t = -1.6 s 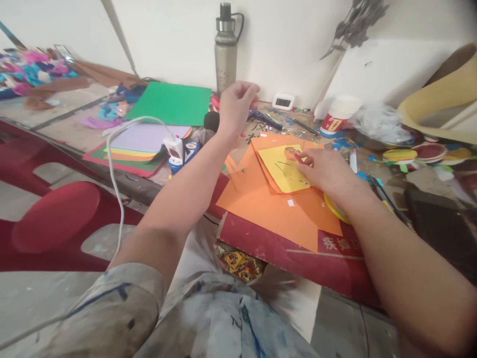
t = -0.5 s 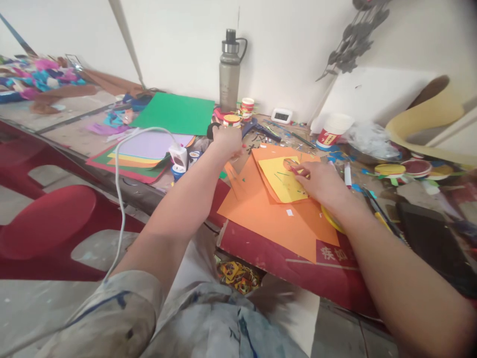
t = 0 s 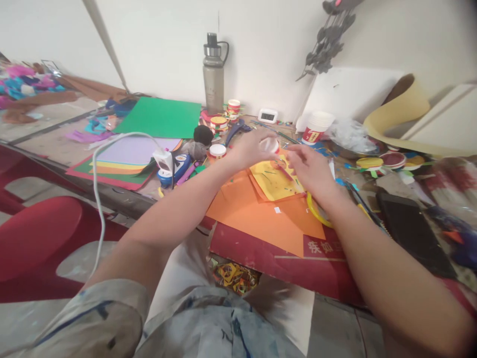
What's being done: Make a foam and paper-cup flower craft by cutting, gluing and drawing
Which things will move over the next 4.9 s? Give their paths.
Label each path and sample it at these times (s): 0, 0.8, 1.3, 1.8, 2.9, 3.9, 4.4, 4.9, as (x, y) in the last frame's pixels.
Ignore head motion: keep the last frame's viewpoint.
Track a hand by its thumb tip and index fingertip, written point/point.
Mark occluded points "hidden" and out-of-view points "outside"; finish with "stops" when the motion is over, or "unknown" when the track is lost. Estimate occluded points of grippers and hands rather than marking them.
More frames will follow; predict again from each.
yellow-topped round cup piece: (267, 147) (278, 159) (272, 146) (271, 143) (283, 150) (269, 140) stops
white paper cup base: (270, 145) (290, 161) (289, 164) (278, 176) (271, 180) stops
large scissors with yellow and red handles: (316, 208) (316, 208) (316, 208) (316, 208) (316, 208) (316, 208) (314, 193) (323, 157)
left hand: (275, 157)/(277, 139) (277, 173)/(291, 143) (271, 157)/(283, 132) (271, 157)/(278, 132) (288, 150)/(289, 150) (262, 122)/(283, 135) (263, 124)/(278, 130) (264, 126)/(273, 134)
right hand: (286, 156)/(283, 152) (287, 159)/(287, 159) (294, 162)/(289, 161) (284, 170)/(278, 172) (290, 152)/(291, 160) (304, 168)/(307, 168) (317, 196)/(322, 188) (318, 172)/(321, 150)

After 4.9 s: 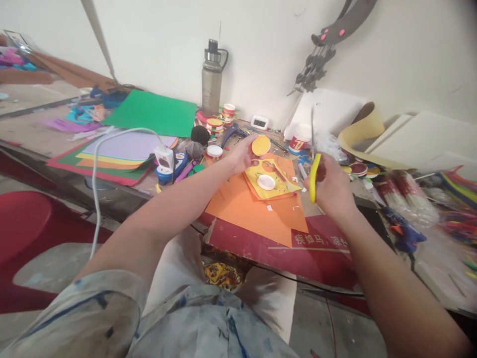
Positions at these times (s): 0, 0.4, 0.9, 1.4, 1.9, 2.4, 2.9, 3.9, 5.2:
yellow-topped round cup piece: (261, 145) (259, 143) (256, 136) (258, 139) stops
large scissors with yellow and red handles: (314, 162) (299, 152) (302, 158) (291, 168) (288, 172) (287, 171) (287, 172) (284, 172) (284, 175)
left hand: (259, 132)/(267, 141) (258, 132)/(266, 136) (252, 129)/(266, 127) (254, 125)/(266, 130) (252, 127)/(265, 121) (253, 123)/(262, 125) (254, 123)/(264, 125) (252, 128)/(260, 126) (258, 127)/(261, 129)
right hand: (303, 176)/(306, 157) (275, 166)/(284, 152) (275, 175)/(280, 159) (273, 169)/(273, 171) (274, 171)/(269, 177) (271, 171)/(267, 177) (271, 169)/(265, 175) (268, 172)/(265, 180) (269, 175)/(267, 182)

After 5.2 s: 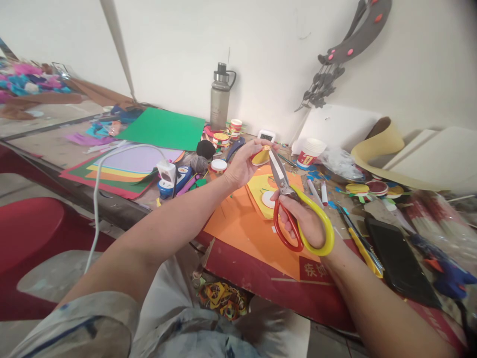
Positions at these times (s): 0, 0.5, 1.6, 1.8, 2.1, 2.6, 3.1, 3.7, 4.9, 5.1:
large scissors with yellow and red handles: (290, 198) (286, 197) (289, 197) (289, 198) (290, 198) (292, 196) (290, 188) stops
left hand: (264, 143)/(267, 144) (265, 141)/(270, 144) (268, 143)/(273, 147) (269, 143)/(273, 147) (270, 145)/(273, 148) (261, 134)/(263, 146) (257, 127)/(261, 143) (258, 126)/(263, 143) (266, 134)/(265, 153) (267, 135)/(264, 153)
right hand: (275, 194)/(273, 201) (270, 193)/(271, 200) (274, 192)/(275, 201) (272, 192)/(275, 203) (272, 191)/(274, 204) (277, 191)/(278, 200) (297, 196)/(290, 190) (295, 196)/(292, 188) stops

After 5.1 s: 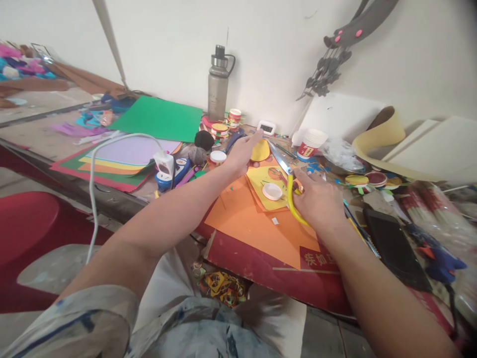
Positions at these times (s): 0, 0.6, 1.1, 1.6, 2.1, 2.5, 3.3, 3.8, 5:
left hand: (268, 124)/(265, 144) (266, 132)/(266, 144) (268, 131)/(265, 145) (265, 133)/(265, 144) (266, 132)/(264, 144) (267, 133)/(265, 146) (260, 131)/(262, 143) (266, 126)/(263, 144) (273, 132)/(266, 148)

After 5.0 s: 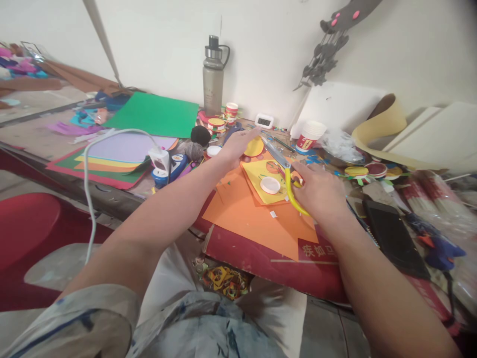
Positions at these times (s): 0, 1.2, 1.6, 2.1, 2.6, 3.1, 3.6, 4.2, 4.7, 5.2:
yellow-topped round cup piece: (254, 147) (252, 148) (257, 149) (267, 149) (266, 140) (285, 151) (293, 158) (279, 180) (270, 151) (259, 142)
large scissors with yellow and red handles: (288, 172) (286, 173) (300, 176) (301, 169) (308, 164) (319, 156) (316, 156) (301, 160) (326, 159) (296, 177)
left hand: (269, 124)/(262, 141) (264, 127)/(261, 142) (260, 130)/(267, 143) (265, 135)/(279, 138) (261, 122)/(272, 127) (291, 164)/(290, 138) (295, 183)/(298, 146) (289, 151)/(292, 173) (274, 135)/(284, 139) (255, 118)/(269, 125)
right hand: (293, 180)/(292, 170) (293, 181)/(288, 176) (302, 180)/(304, 178) (306, 178)/(306, 170) unknown

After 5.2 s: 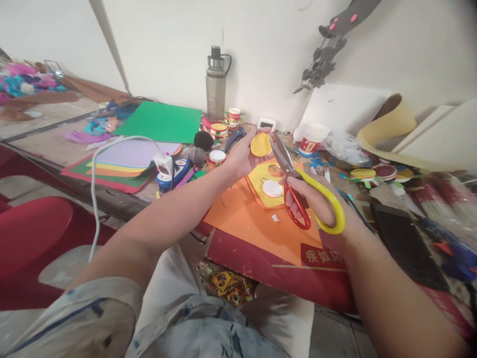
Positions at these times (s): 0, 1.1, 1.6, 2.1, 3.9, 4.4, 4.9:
left hand: (256, 122)/(270, 129) (269, 128)/(277, 136) (268, 129)/(277, 137) (261, 123)/(273, 130) (251, 118)/(264, 136) (258, 118)/(268, 138) (265, 122)/(269, 140)
right hand: (280, 176)/(287, 195) (273, 180)/(284, 193) (272, 182)/(284, 190) (277, 180)/(284, 191) (287, 173)/(285, 182) (297, 184)/(295, 168) (297, 185)/(291, 170)

